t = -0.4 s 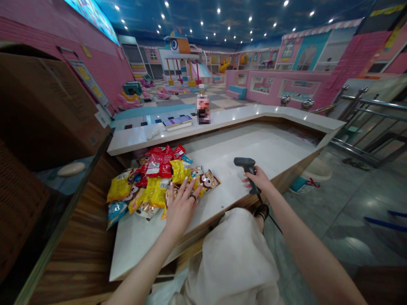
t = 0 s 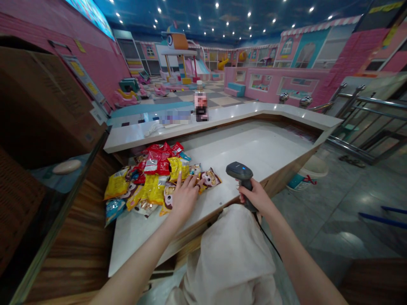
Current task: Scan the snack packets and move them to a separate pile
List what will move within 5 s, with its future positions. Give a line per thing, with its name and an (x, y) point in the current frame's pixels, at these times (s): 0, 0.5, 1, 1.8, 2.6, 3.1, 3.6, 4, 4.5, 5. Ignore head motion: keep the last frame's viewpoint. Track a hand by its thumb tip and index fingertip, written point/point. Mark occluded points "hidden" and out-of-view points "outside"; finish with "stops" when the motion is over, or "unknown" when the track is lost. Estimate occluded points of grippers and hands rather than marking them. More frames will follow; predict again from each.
black handheld barcode scanner: (242, 178) (241, 178) (243, 178) (245, 181) (239, 191) (239, 189) (246, 187) (249, 187) (247, 190) (246, 191)
yellow cartoon snack packet: (209, 180) (211, 177) (215, 178) (214, 173) (213, 169) (213, 168) (217, 163) (231, 164) (234, 158) (234, 158)
yellow cartoon snack packet: (168, 200) (168, 200) (168, 200) (168, 200) (168, 200) (168, 200) (168, 200) (168, 200) (168, 200) (177, 200)
left hand: (197, 189)/(206, 180) (205, 179)/(207, 179) (209, 191)/(218, 180) (204, 173)/(206, 169) (202, 162)/(203, 162) (201, 161)/(203, 161) (213, 165)/(214, 159) (234, 173)/(239, 169) (213, 185)/(220, 175) (166, 215)/(183, 204)
right hand: (238, 187)/(240, 184) (236, 188)/(239, 186) (239, 188)/(241, 187) (240, 191)/(241, 191) (241, 201)/(238, 196) (241, 198)/(239, 194) (246, 198)/(246, 197) (248, 196)/(247, 194) (245, 201)/(246, 199) (244, 203)/(245, 202)

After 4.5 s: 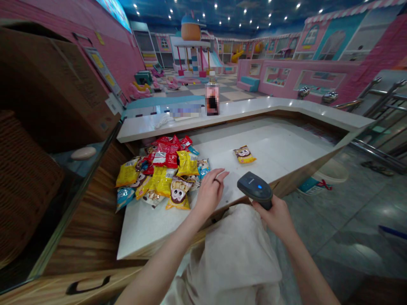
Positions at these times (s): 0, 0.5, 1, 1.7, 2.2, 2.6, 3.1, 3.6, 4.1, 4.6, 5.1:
black handheld barcode scanner: (257, 191) (256, 191) (254, 191) (249, 192) (246, 191) (248, 191) (245, 193) (239, 196) (239, 196) (243, 195) (252, 189)
yellow cartoon snack packet: (179, 193) (185, 193) (204, 189) (207, 182) (209, 180) (212, 179) (214, 175) (217, 169) (217, 169) (218, 169) (235, 149)
left hand: (221, 182)/(228, 172) (173, 207)/(190, 197) (209, 198)/(208, 183) (203, 191)/(204, 175) (211, 180)/(208, 174) (216, 178)/(214, 171) (218, 173)/(216, 167) (214, 166)/(220, 163) (213, 163)/(220, 160) (220, 169)/(219, 163) (238, 158)/(236, 147)
right hand: (254, 201)/(254, 199) (253, 203)/(254, 202) (252, 203)/(251, 201) (247, 202)/(247, 201) (244, 202)/(244, 203) (244, 202)/(246, 203) (243, 204)/(243, 203) (238, 208)/(238, 203) (238, 206)/(238, 202) (241, 205)/(241, 200) (249, 199)/(249, 195)

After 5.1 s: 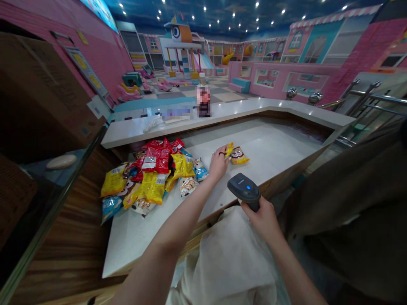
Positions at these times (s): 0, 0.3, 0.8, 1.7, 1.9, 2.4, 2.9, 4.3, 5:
black handheld barcode scanner: (246, 191) (248, 190) (244, 194) (244, 195) (244, 195) (242, 196) (238, 198) (232, 203) (249, 199)
yellow cartoon snack packet: (182, 166) (182, 166) (183, 165) (204, 174) (203, 171) (205, 175) (208, 176) (211, 174) (227, 168)
left hand: (232, 160)/(229, 149) (229, 168)/(227, 155) (188, 171)/(175, 162) (196, 169)/(198, 167) (199, 174)/(199, 168) (200, 167)/(199, 167) (212, 178)/(204, 172) (203, 171)/(205, 171) (230, 178)/(228, 165)
right hand: (243, 202)/(243, 198) (243, 200)/(244, 196) (239, 205)/(240, 204) (240, 207)/(240, 207) (240, 206)/(241, 207) (238, 207)/(239, 210) (235, 211)/(235, 211) (231, 215)/(231, 210) (244, 211)/(244, 210)

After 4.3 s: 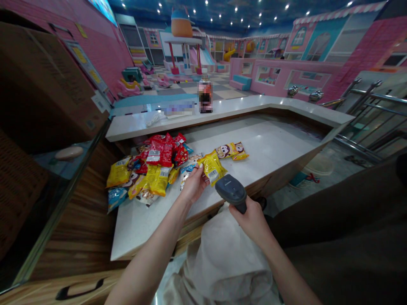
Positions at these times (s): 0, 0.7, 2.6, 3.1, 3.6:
black handheld barcode scanner: (233, 194) (249, 191) (236, 205) (237, 202) (228, 205)
yellow cartoon snack packet: (212, 167) (228, 162) (231, 150) stops
blue and white snack packet: (184, 181) (184, 181) (192, 190) (199, 182) (204, 175)
left hand: (205, 164)/(206, 164) (230, 172)/(229, 159) (181, 188)/(184, 183) (192, 183)/(195, 180) (202, 182)/(198, 177)
right hand: (232, 204)/(231, 201) (244, 201)/(243, 201) (230, 216)/(234, 219) (230, 213)/(234, 216) (225, 217)/(226, 216)

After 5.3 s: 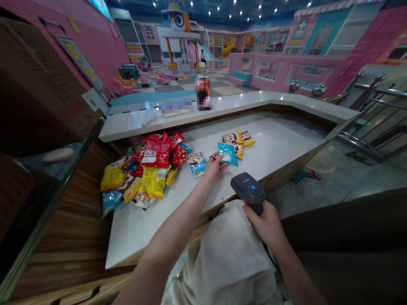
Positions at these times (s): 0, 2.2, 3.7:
black handheld barcode scanner: (249, 192) (234, 194) (218, 193)
blue and white snack packet: (227, 154) (239, 153) (239, 153)
blue and white snack packet: (197, 164) (205, 172) (204, 167)
left hand: (222, 154)/(222, 152) (205, 172)/(205, 170) (200, 169)/(202, 167)
right hand: (244, 204)/(244, 205) (227, 206)/(228, 208) (216, 205)/(215, 201)

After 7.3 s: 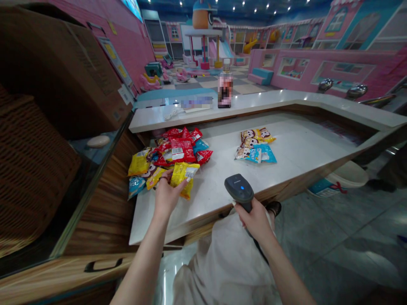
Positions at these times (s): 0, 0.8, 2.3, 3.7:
black handheld barcode scanner: hidden (252, 192) (243, 192) (245, 193)
yellow cartoon snack packet: (184, 178) (221, 173) (223, 168) (224, 167)
left hand: (188, 179)/(177, 170) (219, 174)/(218, 169) (221, 164)/(222, 164) (222, 166)/(221, 166)

